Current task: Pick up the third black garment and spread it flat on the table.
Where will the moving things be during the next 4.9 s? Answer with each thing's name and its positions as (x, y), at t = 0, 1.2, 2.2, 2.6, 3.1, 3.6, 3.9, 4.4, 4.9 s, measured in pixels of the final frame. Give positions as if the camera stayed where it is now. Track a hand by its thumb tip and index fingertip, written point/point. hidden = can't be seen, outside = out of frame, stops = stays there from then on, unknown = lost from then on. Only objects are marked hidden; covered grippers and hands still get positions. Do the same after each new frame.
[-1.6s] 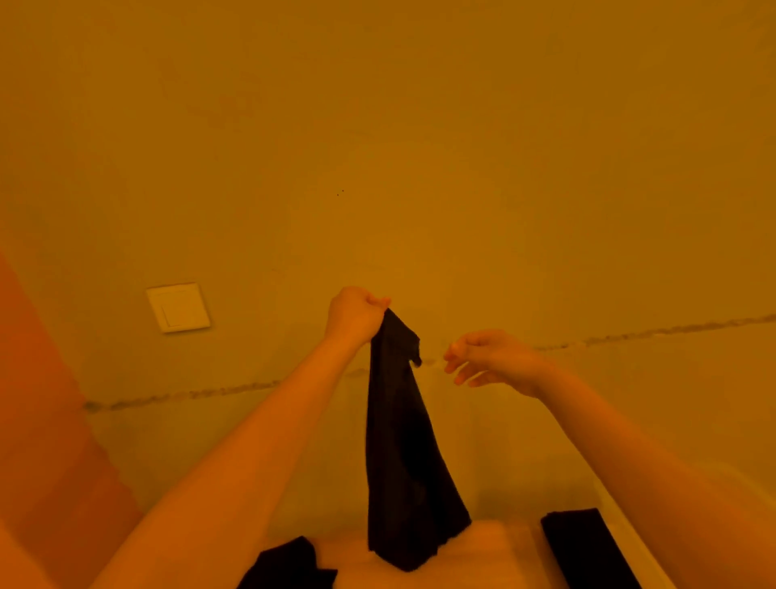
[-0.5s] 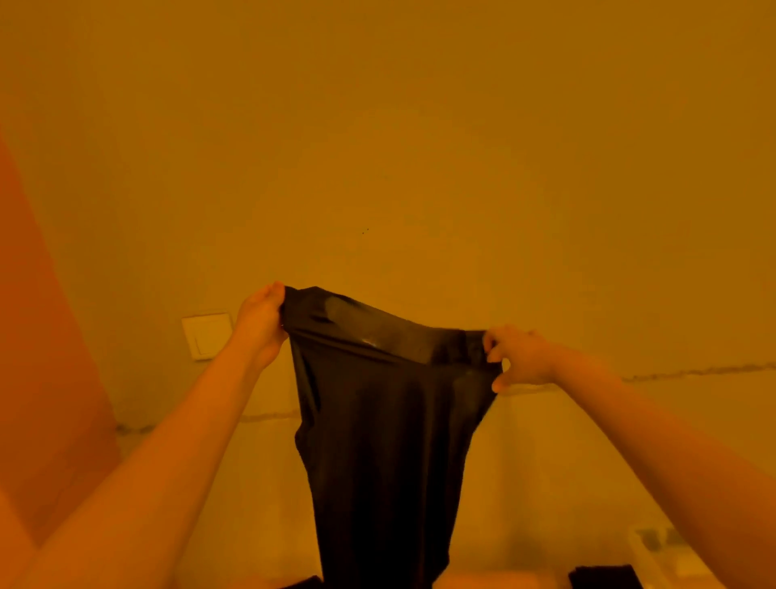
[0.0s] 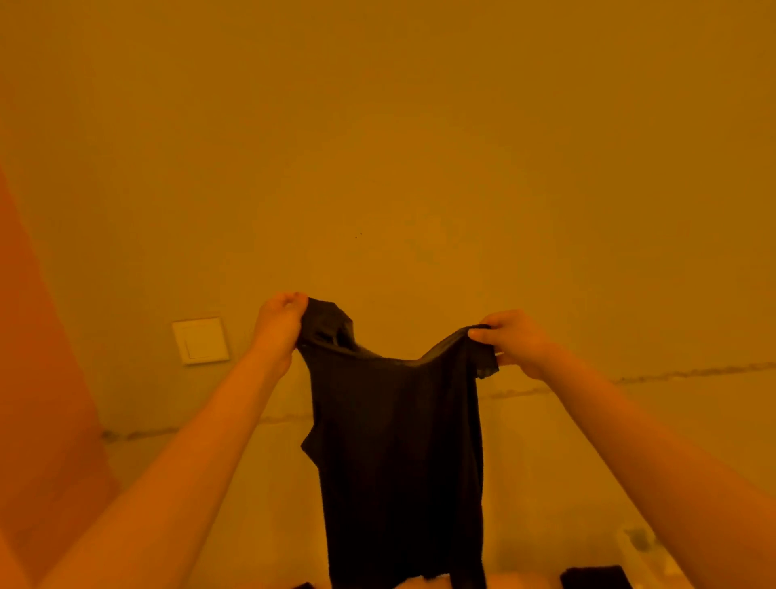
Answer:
black sleeveless top: (398, 455) (443, 472) (443, 476) (441, 481) outside outside outside outside outside
left hand: (304, 295)/(310, 300) (449, 352)/(470, 338) (351, 353)/(356, 340) (284, 370)/(294, 364) (241, 485)/(259, 474) (254, 480)/(262, 471) (295, 515)/(307, 495) (348, 538)/(351, 532) outside
right hand: (467, 333)/(467, 338) (464, 350)/(454, 365) (508, 316)/(506, 317) (568, 336)/(575, 335) (680, 501)/(634, 439) (640, 484)/(645, 477) (598, 534)/(597, 507) (519, 524)/(512, 517) outside

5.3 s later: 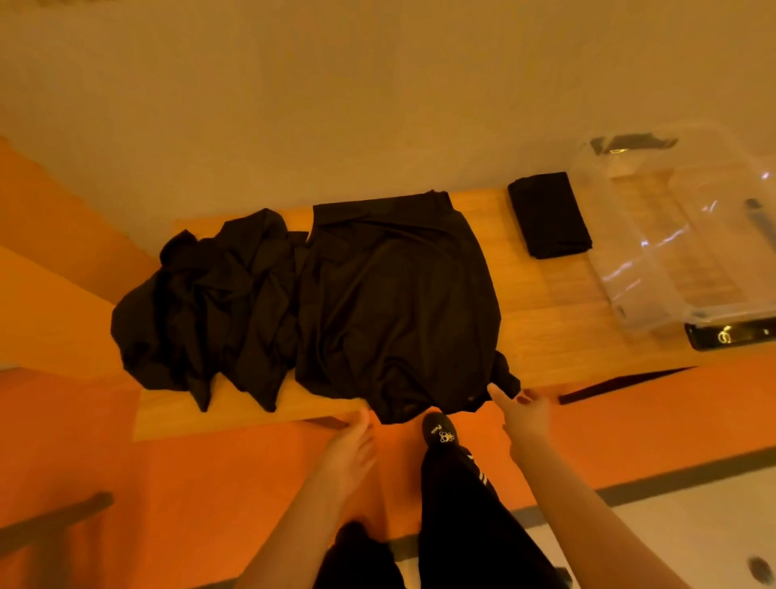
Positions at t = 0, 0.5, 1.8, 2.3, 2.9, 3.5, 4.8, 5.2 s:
black sleeveless top: (400, 306) (402, 307) (409, 275) (414, 229) (422, 109) (402, 130) (410, 124) (411, 109)
left hand: (367, 411)/(372, 422) (384, 407)/(383, 413) (313, 260)/(286, 265) (230, 166)/(246, 181) outside outside outside outside
right hand: (486, 386)/(509, 394) (528, 363)/(525, 363) (554, 214)/(577, 217) (616, 108)/(625, 97) outside outside outside outside

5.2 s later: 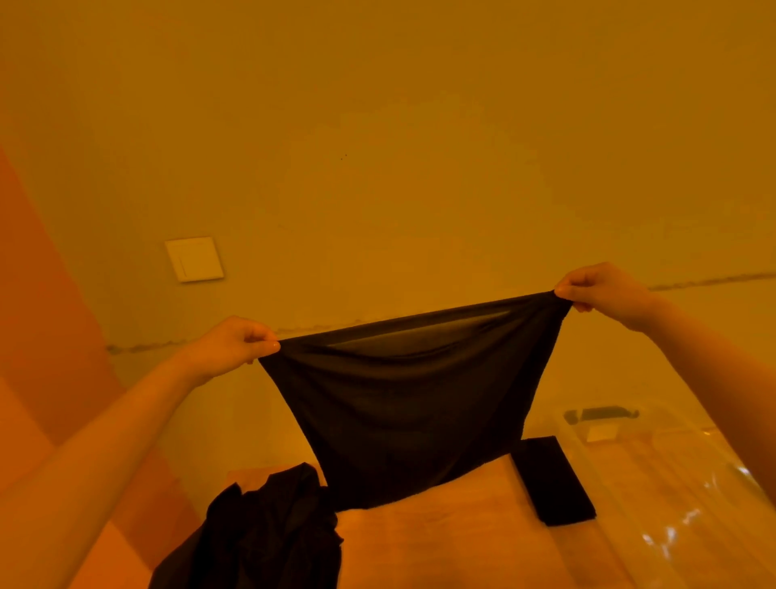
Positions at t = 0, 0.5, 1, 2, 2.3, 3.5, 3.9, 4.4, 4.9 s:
black sleeveless top: (418, 410) (418, 413) (417, 412) (418, 387) (413, 323) outside outside outside outside
left hand: (278, 347)/(277, 355) (269, 344)/(274, 350) (272, 354)/(281, 361) (286, 297)/(279, 304) (275, 216)/(278, 224) outside outside outside outside
right hand: (558, 292)/(557, 300) (565, 307)/(563, 310) (572, 304)/(569, 303) (539, 284)/(540, 286) (531, 212)/(528, 214) outside outside outside outside

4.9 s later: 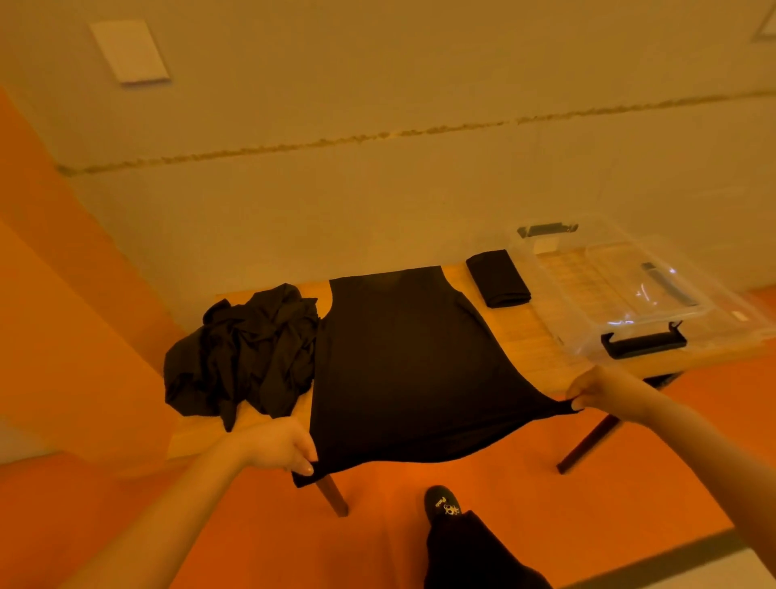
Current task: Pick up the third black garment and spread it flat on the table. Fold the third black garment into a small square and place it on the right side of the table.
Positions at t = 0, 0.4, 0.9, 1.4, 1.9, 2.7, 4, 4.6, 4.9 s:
black sleeveless top: (410, 370) (405, 361) (401, 344) (399, 290) (396, 299) (406, 332) (406, 325) stops
left hand: (317, 461)/(313, 464) (296, 423)/(298, 427) (300, 367)/(308, 366) (303, 260)/(308, 263) (369, 311)/(359, 311) (376, 352)/(367, 350) (317, 284)/(318, 279) (368, 307)/(362, 296) (375, 309)/(366, 295)
right hand: (572, 405)/(563, 403) (580, 379)/(574, 380) (554, 326)/(546, 326) (483, 232)/(476, 230) (417, 289)/(418, 278) (454, 325)/(461, 317) (447, 263)/(452, 265) (447, 255)/(443, 249) (403, 284)/(406, 276)

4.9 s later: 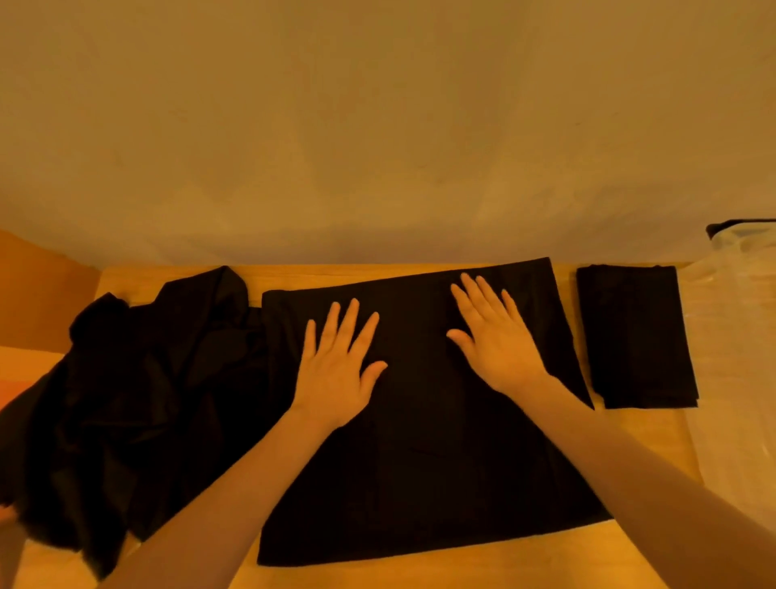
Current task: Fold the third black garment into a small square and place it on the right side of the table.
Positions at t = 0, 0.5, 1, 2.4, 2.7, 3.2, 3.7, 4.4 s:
black sleeveless top: (430, 415) (420, 402) (427, 427) outside hidden (433, 577) (428, 403) (418, 403)
left hand: (382, 361)/(371, 315) (373, 461)/(367, 406) (320, 578)/(308, 507) outside unknown
right hand: (444, 328)/(453, 286) (484, 421)/(491, 370) (535, 560)/(549, 496) unknown

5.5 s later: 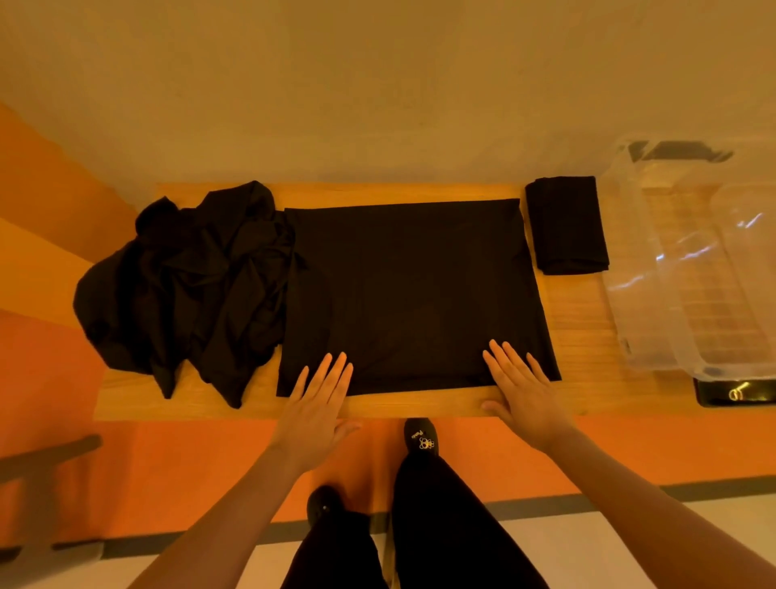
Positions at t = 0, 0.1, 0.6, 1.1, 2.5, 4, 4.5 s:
black sleeveless top: (412, 298) (415, 308) (421, 330) (418, 335) (428, 302) (419, 306) (414, 312)
left hand: (361, 410)/(340, 367) (351, 437)/(343, 381) (306, 447)/(336, 410) (327, 383)/(314, 397) (387, 281)/(387, 246) (444, 421)/(434, 375) (382, 348)/(363, 337)
right hand: (481, 387)/(491, 354) (486, 400)/(496, 366) (539, 438)/(509, 401) (532, 386)/(527, 377) (460, 307)/(481, 276) (488, 393)/(495, 398) (494, 414)/(496, 417)

